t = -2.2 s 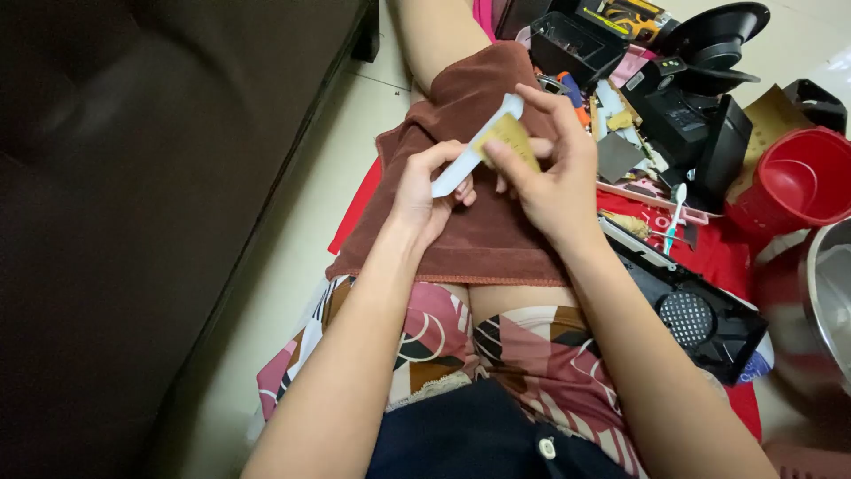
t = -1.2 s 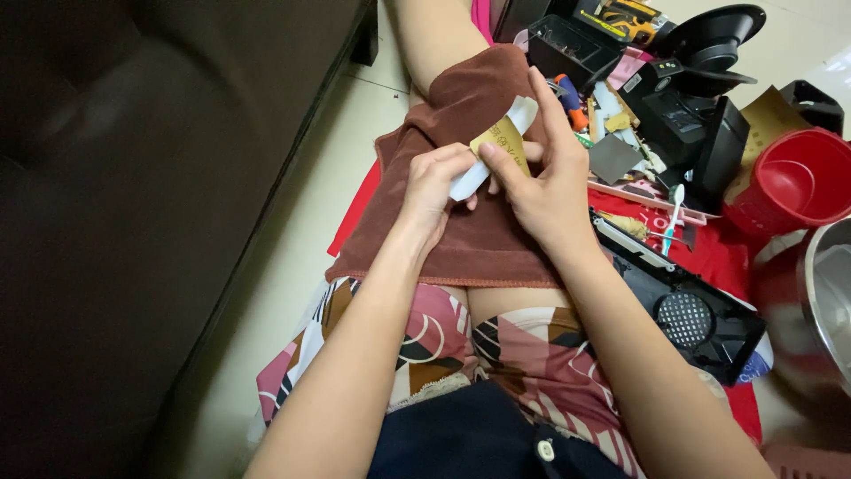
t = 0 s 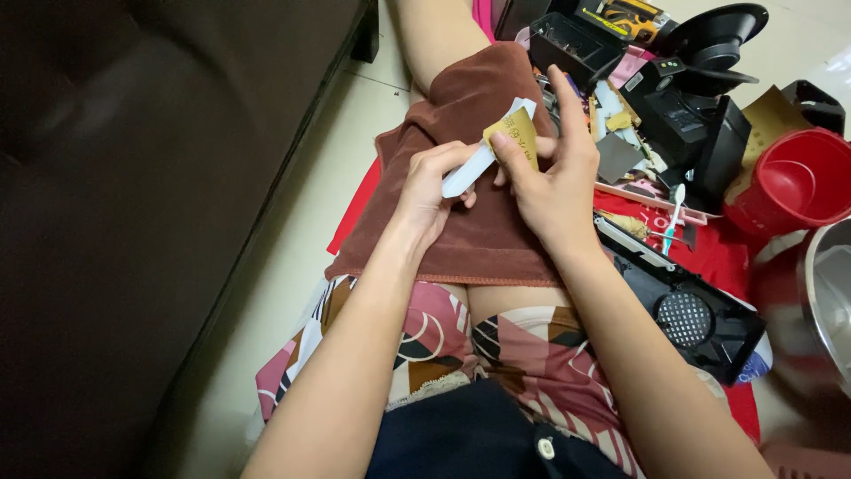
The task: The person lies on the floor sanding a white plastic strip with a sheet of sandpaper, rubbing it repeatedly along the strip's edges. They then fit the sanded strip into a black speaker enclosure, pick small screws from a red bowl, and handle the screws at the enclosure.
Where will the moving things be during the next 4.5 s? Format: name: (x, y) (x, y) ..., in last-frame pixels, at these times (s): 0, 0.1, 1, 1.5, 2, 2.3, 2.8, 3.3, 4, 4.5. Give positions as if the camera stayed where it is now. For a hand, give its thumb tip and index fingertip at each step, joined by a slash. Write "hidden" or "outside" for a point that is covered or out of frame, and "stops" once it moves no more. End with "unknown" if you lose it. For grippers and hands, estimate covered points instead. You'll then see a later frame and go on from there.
white plastic strip: (487, 150) (487, 153) (474, 142) (489, 157) (481, 146) (482, 150) (467, 139) (484, 145) (489, 159) (477, 147)
small yellow sandpaper piece: (513, 137) (527, 132) (508, 140) (518, 134) (468, 168) (482, 157) (484, 160) (474, 167) (530, 132) (517, 139)
left hand: (469, 148)/(481, 161) (471, 150)/(483, 161) (455, 141)/(466, 155) (472, 152)/(483, 165) (458, 153)/(466, 160) (467, 156)/(473, 163) (461, 135)/(460, 151) (470, 149)/(472, 162) (484, 156)/(479, 166) (467, 144)/(467, 154)
right hand: (499, 141)/(555, 72) (515, 132)/(557, 77) (493, 148)/(526, 85) (505, 137)/(539, 83) (454, 179)/(477, 105) (467, 160)/(490, 95) (466, 161)/(492, 89) (459, 172)/(479, 163) (520, 123)/(534, 123) (501, 133)/(520, 133)

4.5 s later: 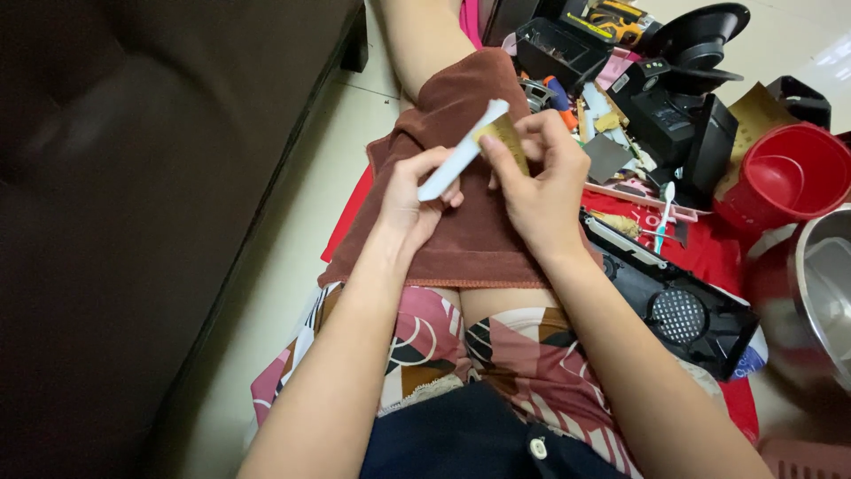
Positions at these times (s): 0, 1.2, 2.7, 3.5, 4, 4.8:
white plastic strip: (464, 152) (482, 162) (459, 140) (453, 126) (444, 124) (435, 117)
small yellow sandpaper piece: (501, 142) (521, 125) (517, 132) (465, 159) (455, 173) (457, 166)
left hand: (454, 149)/(454, 158) (470, 155)/(467, 170) (454, 146)/(466, 144) (440, 139)/(443, 117) (432, 136)/(437, 121) (435, 129)/(439, 110)
right hand: (485, 137)/(504, 137) (516, 117)/(520, 115) (512, 126)/(523, 117) (464, 165)/(462, 145) (455, 181)/(461, 179) (451, 173)/(459, 169)

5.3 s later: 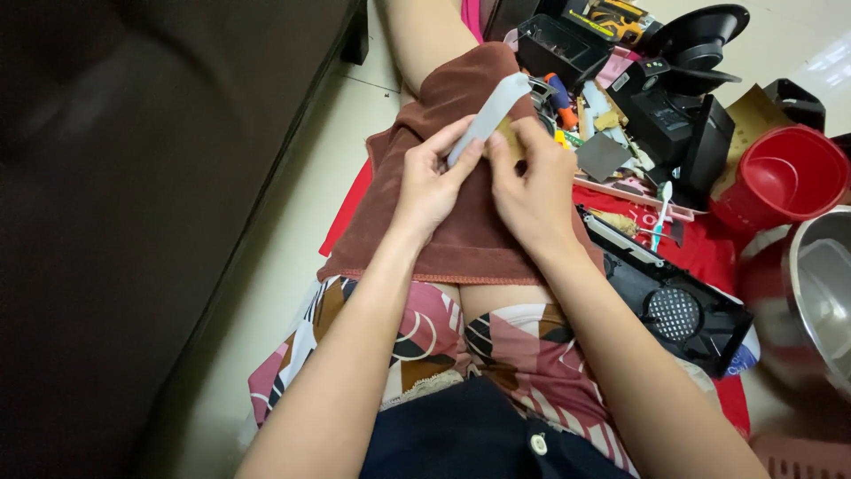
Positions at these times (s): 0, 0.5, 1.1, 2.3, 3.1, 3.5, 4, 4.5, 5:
white plastic strip: (487, 118) (477, 116) (480, 110) (488, 120) (498, 126) (496, 126) (496, 124) (471, 112) (467, 113)
small yellow sandpaper piece: (505, 141) (497, 137) (495, 145) (508, 143) (539, 129) (533, 132) (532, 127) (490, 150) (483, 158)
left hand: (486, 140)/(480, 111) (473, 134)/(474, 116) (476, 132)/(476, 108) (485, 137)/(484, 117) (493, 145)/(492, 126) (493, 144)/(493, 126) (492, 141)/(491, 123) (471, 131)/(474, 120) (458, 127)/(473, 120)
right hand: (497, 137)/(494, 145) (493, 141)/(494, 145) (481, 151)/(489, 145) (499, 144)/(498, 146) (540, 123)/(530, 127) (532, 128)/(524, 134) (534, 126)/(525, 131) (482, 156)/(488, 152) (477, 163)/(485, 164)

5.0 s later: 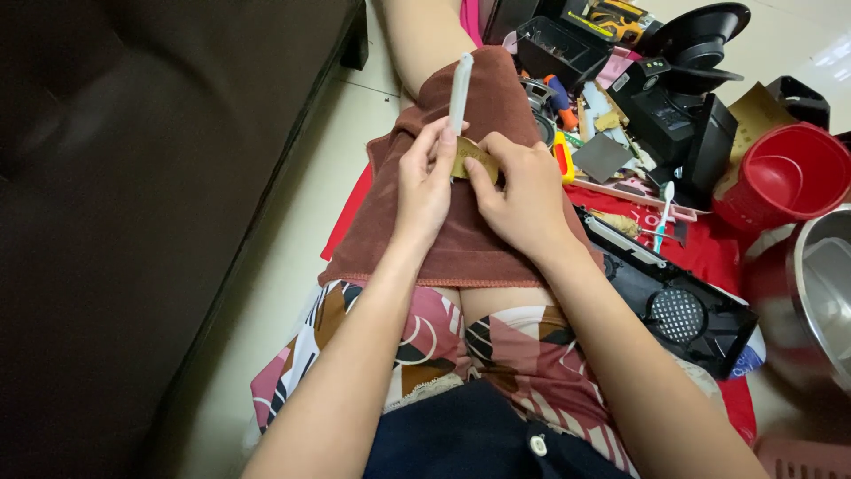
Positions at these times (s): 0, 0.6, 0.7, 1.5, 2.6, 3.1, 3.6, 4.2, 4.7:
white plastic strip: (456, 114) (451, 114) (449, 113) (463, 115) (492, 139) (495, 127) (496, 140) (504, 130) (496, 133)
small yellow sandpaper piece: (473, 160) (471, 162) (470, 163) (480, 154) (492, 128) (490, 128) (529, 111) (509, 118) (496, 128)
left hand: (447, 130)/(462, 121) (443, 129)/(457, 118) (440, 129)/(455, 118) (456, 131)/(467, 119) (477, 144)/(479, 159) (458, 137)/(470, 150) (461, 131)/(480, 166) (467, 143)/(471, 176) (460, 141)/(470, 171)
right hand: (468, 165)/(475, 165) (466, 168)/(475, 168) (465, 169)/(475, 170) (470, 159)/(476, 158) (495, 136)/(539, 76) (489, 142)/(532, 80) (527, 113)/(518, 113) (504, 134)/(536, 83) (490, 141)/(530, 84)

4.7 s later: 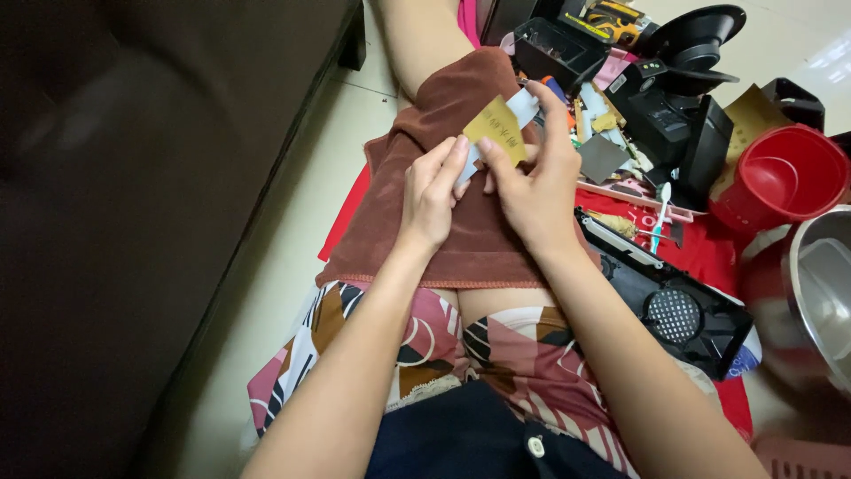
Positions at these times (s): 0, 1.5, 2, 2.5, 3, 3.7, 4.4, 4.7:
small yellow sandpaper piece: (495, 132) (526, 117) (479, 141) (524, 119) (491, 137) (478, 148) (506, 132) (474, 150)
left hand: (459, 145)/(468, 174) (478, 163)/(456, 152) (464, 163)/(455, 138) (474, 159)/(459, 138) (471, 163)/(457, 137) (466, 163)/(456, 139) (476, 162)/(460, 141) (462, 163)/(456, 141)
right hand: (488, 145)/(529, 88) (533, 113)/(530, 126) (476, 144)/(485, 156) (532, 118)/(526, 133) (494, 137)/(499, 151) (480, 148)/(487, 165) (511, 130)/(511, 148) (473, 155)/(485, 168)

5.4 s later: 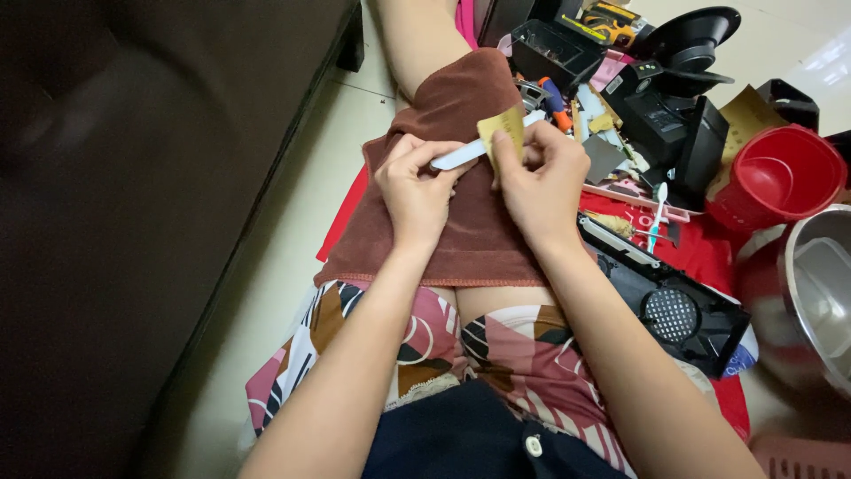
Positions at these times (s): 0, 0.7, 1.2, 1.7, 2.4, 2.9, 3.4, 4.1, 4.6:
white plastic strip: (487, 142) (488, 142) (488, 147) (488, 143) (486, 138) (481, 140) (482, 139) (420, 133) (447, 159)
small yellow sandpaper piece: (501, 138) (524, 131) (503, 137) (474, 146) (480, 142) (503, 135) (514, 133) (470, 151) (469, 145)
left hand: (464, 162)/(458, 144) (465, 160)/(458, 145) (468, 159)/(461, 145) (454, 160)/(455, 145) (459, 163)/(454, 143) (465, 161)/(458, 147) (468, 156)/(455, 142) (423, 124)/(423, 120) (430, 128)/(454, 156)
right hand: (502, 132)/(500, 149) (524, 124)/(522, 142) (495, 139)/(539, 98) (467, 159)/(509, 95) (473, 158)/(534, 84) (497, 143)/(560, 93) (503, 137)/(534, 102) (459, 168)/(466, 174) (471, 147)/(489, 129)

